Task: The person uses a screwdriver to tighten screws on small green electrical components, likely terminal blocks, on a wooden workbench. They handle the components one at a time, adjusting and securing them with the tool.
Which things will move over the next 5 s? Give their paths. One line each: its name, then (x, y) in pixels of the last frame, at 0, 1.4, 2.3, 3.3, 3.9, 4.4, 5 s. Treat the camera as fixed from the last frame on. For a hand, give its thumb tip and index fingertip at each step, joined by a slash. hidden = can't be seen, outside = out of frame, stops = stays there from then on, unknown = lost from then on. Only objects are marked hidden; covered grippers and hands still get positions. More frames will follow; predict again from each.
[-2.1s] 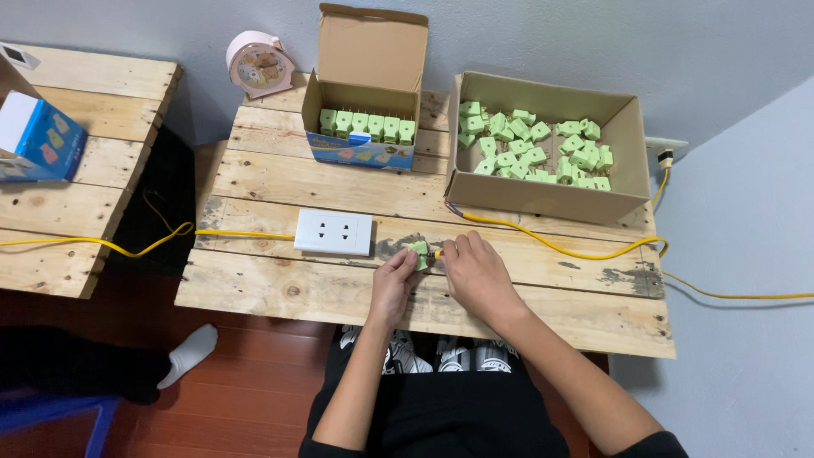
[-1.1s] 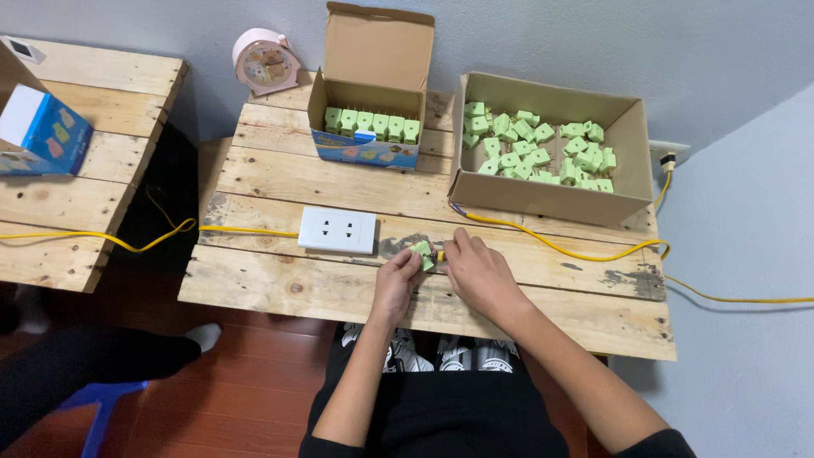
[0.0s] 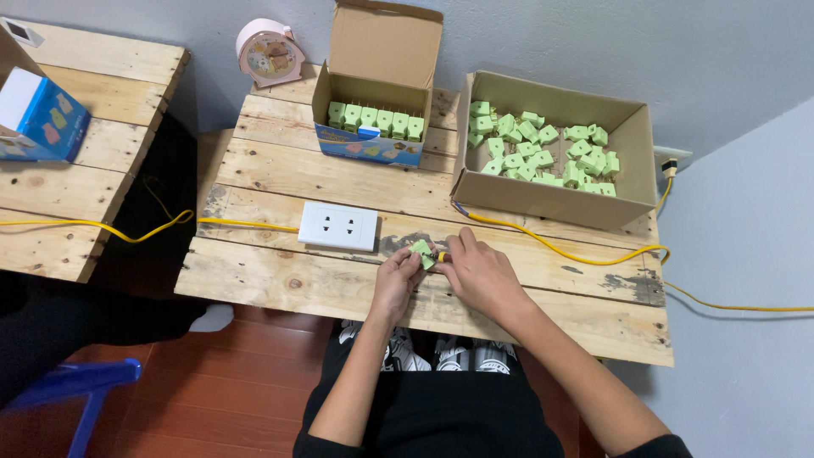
green plug housing half: (424, 253) (421, 247) (424, 250) (449, 250) (435, 260) stops
red and yellow screwdriver: (449, 258) (464, 246) (513, 236) stops
left hand: (421, 250)/(422, 241) (415, 248)/(415, 241) (411, 247)/(414, 245) (417, 198)/(428, 183) (414, 196)/(428, 175) (409, 249)/(410, 232) (417, 258)/(415, 242)
right hand: (442, 269)/(451, 246) (460, 255)/(461, 246) (425, 258)/(432, 247) (454, 260)/(459, 249) (443, 261)/(438, 250) (428, 269)/(436, 249) (437, 271)/(436, 267)

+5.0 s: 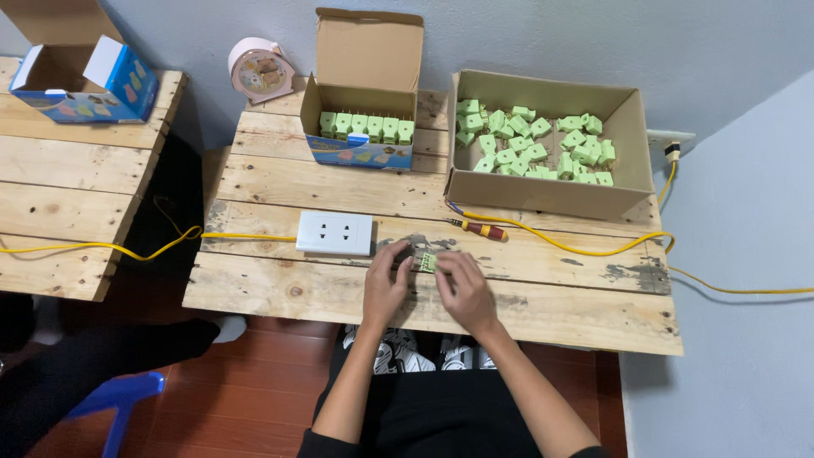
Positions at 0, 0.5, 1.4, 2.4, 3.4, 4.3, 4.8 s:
red and yellow screwdriver: (482, 229) (482, 226) (470, 270) (461, 268) (459, 272) (455, 278) (457, 279)
left hand: (412, 260)/(410, 243) (419, 255)/(416, 247) (420, 248)/(418, 240) (427, 262)/(425, 251) stops
right hand: (433, 271)/(431, 267) (472, 238)/(474, 227) (448, 274)/(451, 263) (451, 273)/(456, 263) (436, 273)/(456, 265) stops

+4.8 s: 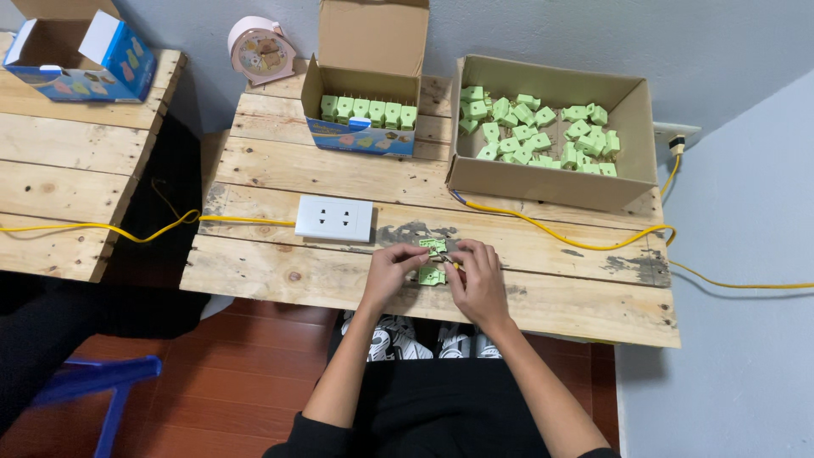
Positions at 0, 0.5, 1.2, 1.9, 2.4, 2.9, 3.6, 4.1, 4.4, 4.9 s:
small metal plug pin: (434, 256) (433, 256) (433, 256) (410, 241) hidden hidden hidden (410, 246) stops
left hand: (430, 258)/(428, 245) (428, 258)/(426, 246) (429, 259)/(428, 247) (408, 252)/(406, 244) (419, 257)/(416, 256) (417, 253)/(413, 244) (422, 255)/(418, 243) (427, 262)/(423, 250) stops

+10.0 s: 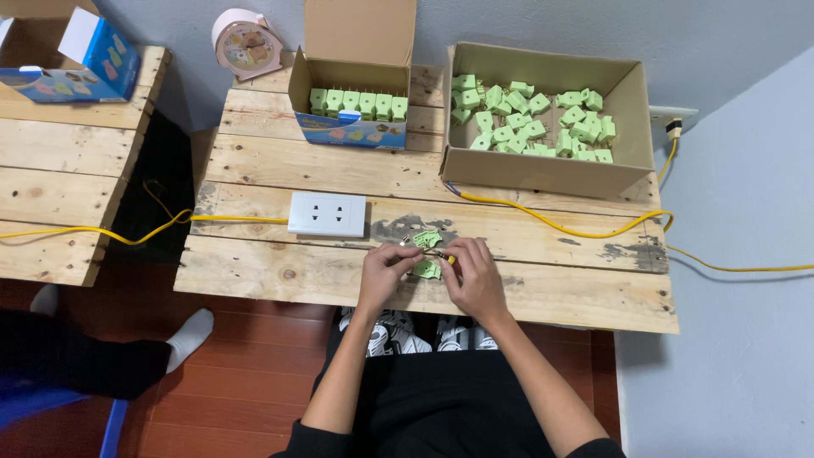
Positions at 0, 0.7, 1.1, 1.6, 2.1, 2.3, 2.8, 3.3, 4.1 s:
red and yellow screwdriver: (457, 263) (457, 263) (457, 263) (466, 255) (475, 262) stops
small metal plug pin: (426, 252) (424, 249) (418, 245) (414, 243) (409, 244) (411, 243) (423, 237) (432, 237) (430, 243)
left hand: (423, 260)/(421, 247) (425, 256)/(421, 244) (424, 252)/(418, 241) (412, 248)/(409, 238) (408, 248)/(408, 238) (409, 247)/(409, 237) (425, 247)/(420, 233) (427, 240)/(427, 235) (419, 243)/(421, 244)
right hand: (439, 261)/(445, 256) (437, 261)/(449, 256) (438, 258)/(449, 255) (461, 237)/(464, 236) (456, 201)/(461, 201) (456, 209)/(464, 207) (454, 231)/(453, 222) (446, 238)/(445, 230) (454, 237)/(453, 233)

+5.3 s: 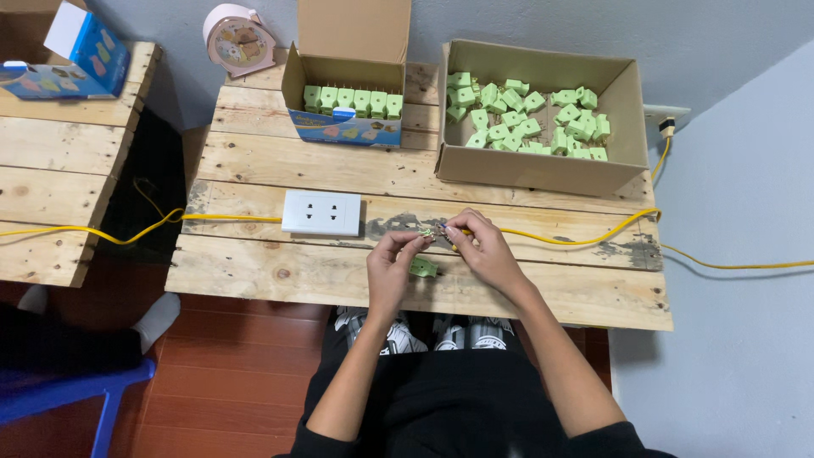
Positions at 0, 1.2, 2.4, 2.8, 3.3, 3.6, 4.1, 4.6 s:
small metal plug pin: (427, 237) (402, 233) (429, 227) stops
left hand: (422, 239)/(421, 233) (397, 237)/(392, 237) (422, 234)/(428, 226) (417, 232)/(423, 225) (422, 230)/(429, 221) (426, 230)/(429, 218) (429, 234)/(426, 216) (428, 257)/(409, 234)

